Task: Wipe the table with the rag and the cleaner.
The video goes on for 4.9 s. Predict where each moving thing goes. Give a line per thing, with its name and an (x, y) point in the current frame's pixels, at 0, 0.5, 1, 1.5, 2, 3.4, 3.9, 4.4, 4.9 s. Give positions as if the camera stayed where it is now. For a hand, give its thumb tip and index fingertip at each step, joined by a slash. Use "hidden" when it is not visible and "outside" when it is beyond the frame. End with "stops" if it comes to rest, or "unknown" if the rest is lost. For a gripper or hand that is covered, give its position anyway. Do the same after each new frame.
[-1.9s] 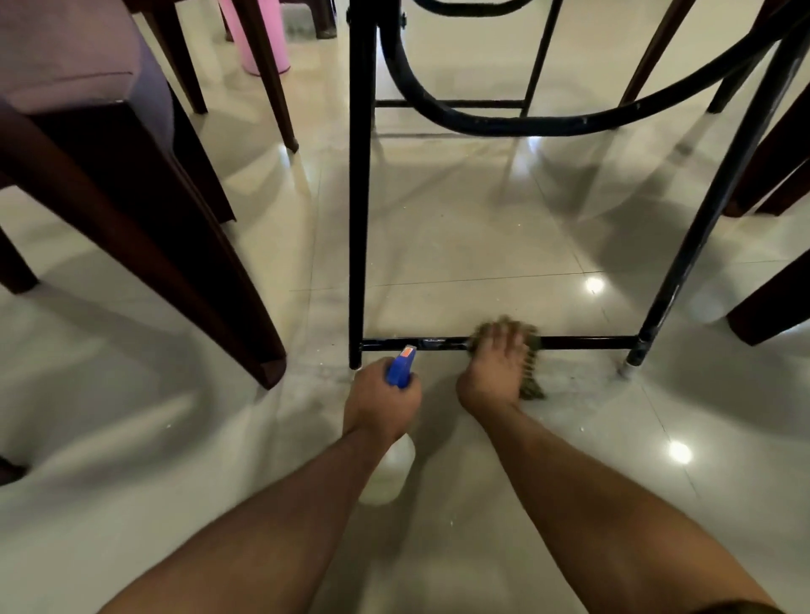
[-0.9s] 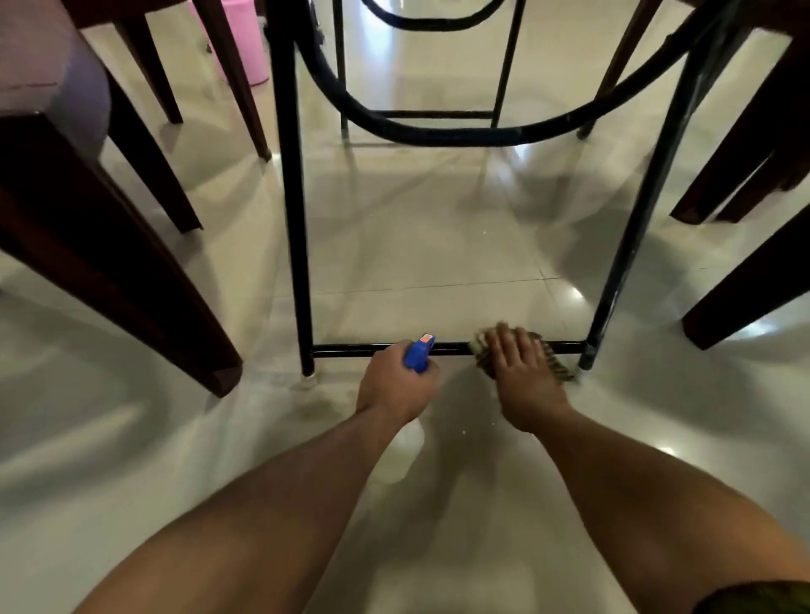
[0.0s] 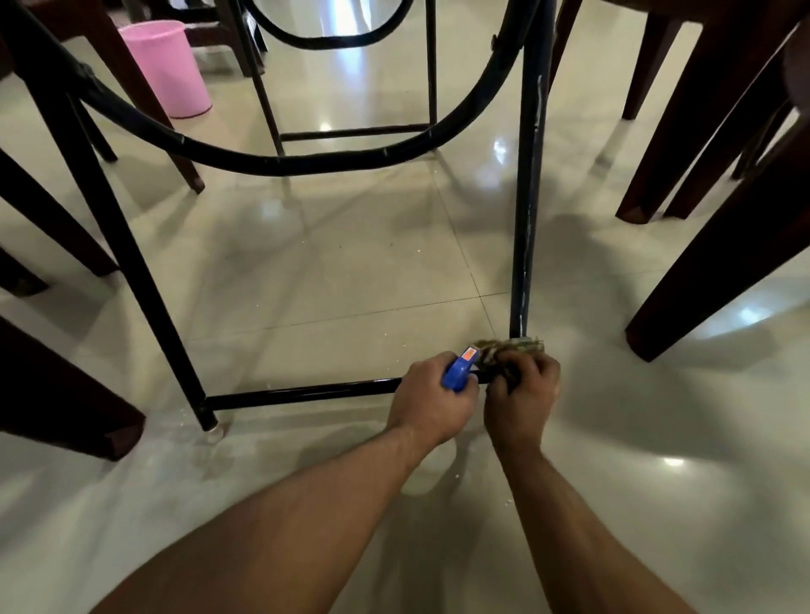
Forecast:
white spray bottle with blue nozzle: (449, 392) (462, 347) (466, 279) (458, 222) (441, 271) (386, 380) (418, 429) hidden hidden
green checkered rag: (509, 358) (514, 356) (510, 233) (510, 263) (521, 91) (489, 442) (518, 441) hidden hidden
left hand: (474, 372)/(465, 384) (489, 333)/(473, 350) (496, 262)/(482, 278) (490, 206)/(479, 223) (479, 214)/(470, 222) (428, 322)/(409, 338) (464, 408)/(426, 426) unknown
right hand: (501, 388)/(495, 367) (500, 365)/(492, 343) (499, 271)/(495, 252) (504, 226)/(498, 199) (556, 55)/(557, 7) (489, 427)/(492, 417) (534, 429)/(514, 390) unknown

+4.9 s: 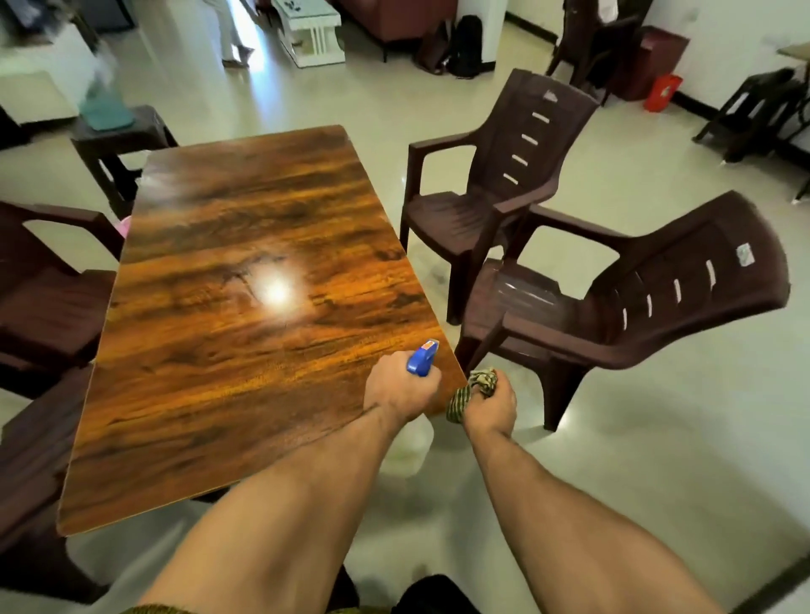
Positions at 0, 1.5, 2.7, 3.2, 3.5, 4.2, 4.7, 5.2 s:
white spray bottle with blue nozzle: (411, 411) (389, 239) (326, 106) (298, 81) (291, 85) (254, 103) (297, 164) (338, 230)
green checkered rag: (471, 392) (406, 260) (335, 130) (306, 125) (275, 125) hidden hidden (326, 238)
left hand: (433, 367)/(418, 386) (373, 210)/(379, 221) (311, 92)/(315, 98) (275, 73)/(283, 75) (271, 82)/(281, 84) (244, 101)/(250, 103) (292, 165)/(295, 166) (333, 231)/(336, 232)
right hand: (476, 389)/(495, 370) (419, 268)/(389, 257) (347, 135)/(327, 129) (315, 124)/(305, 129) (288, 125)/(282, 131) (251, 126)/(249, 129) (293, 170)/(292, 174) (327, 239)/(326, 240)

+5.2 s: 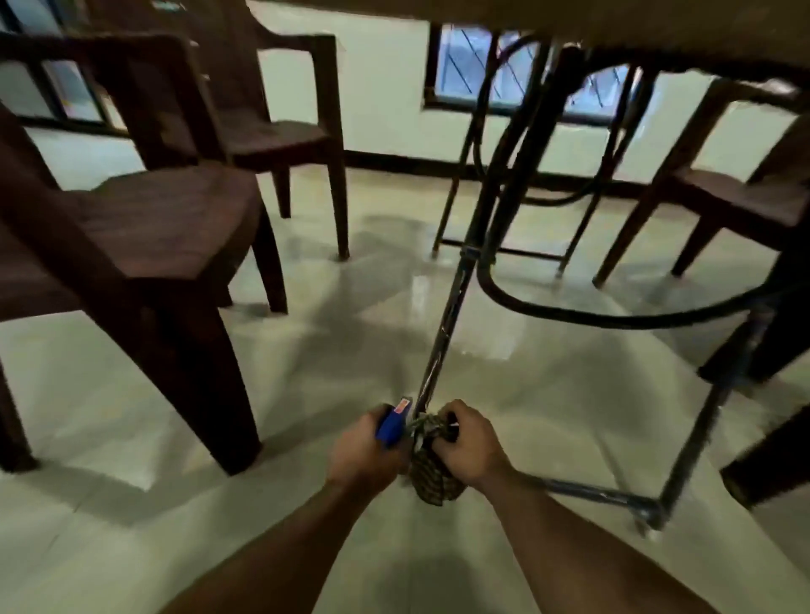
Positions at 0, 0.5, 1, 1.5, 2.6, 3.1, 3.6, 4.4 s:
white spray bottle with blue nozzle: (391, 433) (422, 379) (409, 382) (401, 410) (381, 461) (369, 475) (382, 461) (477, 480)
green checkered rag: (434, 458) (466, 287) (461, 271) (452, 331) (422, 414) (432, 420) (413, 450) (593, 451)
left hand: (412, 431)/(404, 420) (438, 374)/(432, 377) (424, 377)/(416, 381) (416, 409)/(412, 411) (396, 447)/(391, 450) (385, 453)/(379, 460) (396, 454)/(393, 452) (486, 481)/(484, 483)
right hand: (434, 438)/(439, 426) (461, 309)/(467, 279) (476, 319)/(447, 275) (465, 383)/(431, 340) (420, 452)/(402, 442) (416, 478)/(399, 447) (415, 478)/(397, 472) (608, 462)/(611, 455)

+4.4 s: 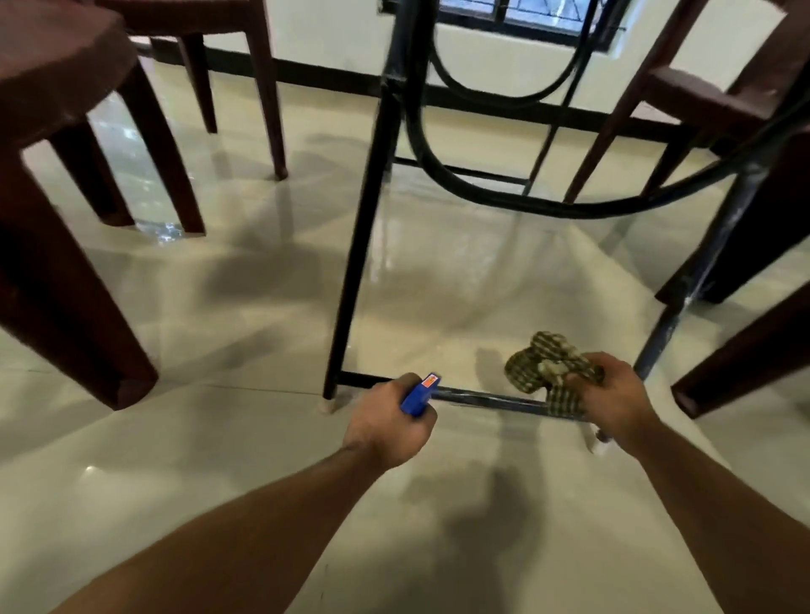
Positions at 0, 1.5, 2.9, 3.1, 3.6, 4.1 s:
white spray bottle with blue nozzle: (415, 405) (371, 445) (480, 428) (552, 444) (620, 426) (641, 436)
green checkered rag: (553, 370) (491, 397) (574, 442) (642, 461) (647, 415) (660, 392)
left hand: (426, 405)/(422, 408) (402, 399)/(402, 398) (490, 426)/(482, 435) (564, 444)/(557, 450) (638, 426)/(627, 432) (677, 393)/(668, 403)
right hand: (569, 381)/(573, 374) (470, 411)/(469, 379) (571, 464)/(579, 434) (631, 476)/(638, 472) (634, 424)/(651, 416) (641, 417)/(638, 386)

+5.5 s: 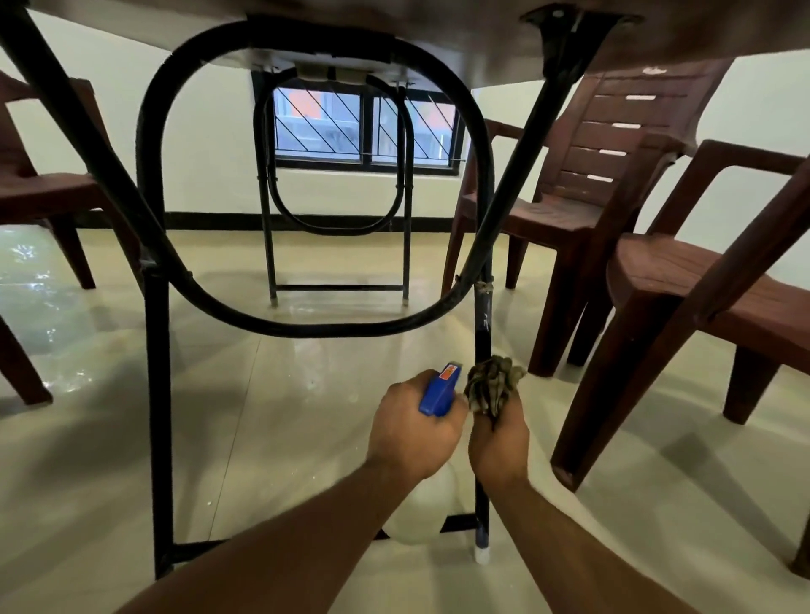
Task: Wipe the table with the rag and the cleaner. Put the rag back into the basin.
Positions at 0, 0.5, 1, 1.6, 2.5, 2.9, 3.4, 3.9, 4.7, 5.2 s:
white spray bottle with blue nozzle: (427, 458) (416, 449) (404, 462) (390, 533) (304, 559) (237, 539) hidden hidden hidden hidden
green checkered rag: (494, 384) (483, 343) (485, 311) (483, 485) (402, 572) (355, 555) hidden hidden hidden hidden
left hand: (460, 393)/(447, 408) (452, 381)/(441, 394) (436, 404)/(424, 417) (419, 478)/(403, 496) (338, 551)/(308, 582) (318, 513)/(236, 565) unknown
right hand: (484, 405)/(485, 379) (482, 388)/(448, 355) (484, 340)/(492, 294) (478, 515)/(496, 487) (433, 594)/(395, 527) (360, 588)/(333, 529) unknown

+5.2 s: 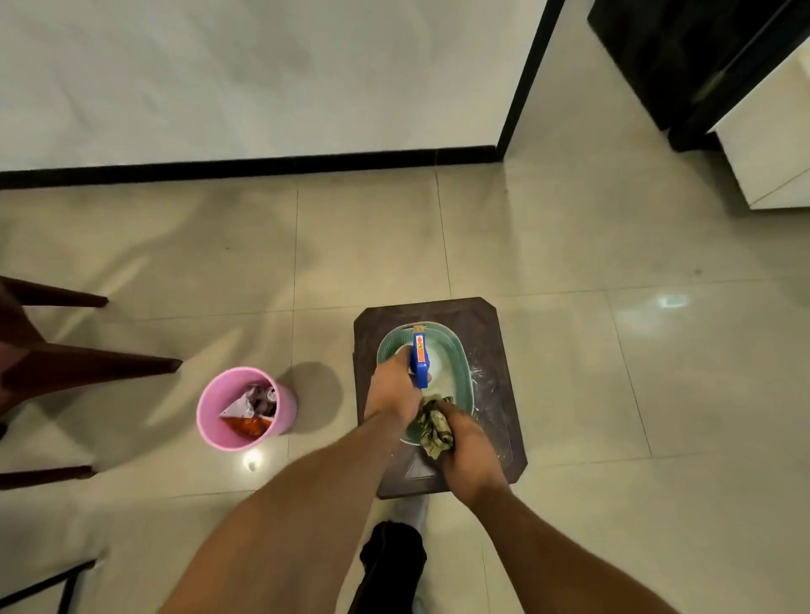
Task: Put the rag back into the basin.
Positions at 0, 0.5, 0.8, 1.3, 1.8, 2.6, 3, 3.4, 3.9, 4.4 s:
green checkered rag: (435, 427) (438, 409) (436, 419) (412, 451) (436, 476) (415, 474) (418, 467) (430, 457) (435, 390) (440, 397)
left hand: (414, 379)/(425, 363) (404, 367)/(403, 340) (420, 383)/(432, 408) (397, 451)/(403, 438) (415, 492)/(403, 489) (364, 499)/(356, 456) (375, 501)/(384, 458) (395, 458)/(386, 457) (397, 410)/(395, 408) (391, 394)/(366, 396)
right hand: (429, 447)/(428, 408) (429, 428)/(440, 398) (436, 435)/(435, 412) (445, 454)/(442, 441) (457, 395)/(440, 405) (463, 441)/(446, 432) (457, 459)/(442, 419) (457, 441)/(435, 415) (472, 390)/(457, 382) (460, 382)/(453, 375)

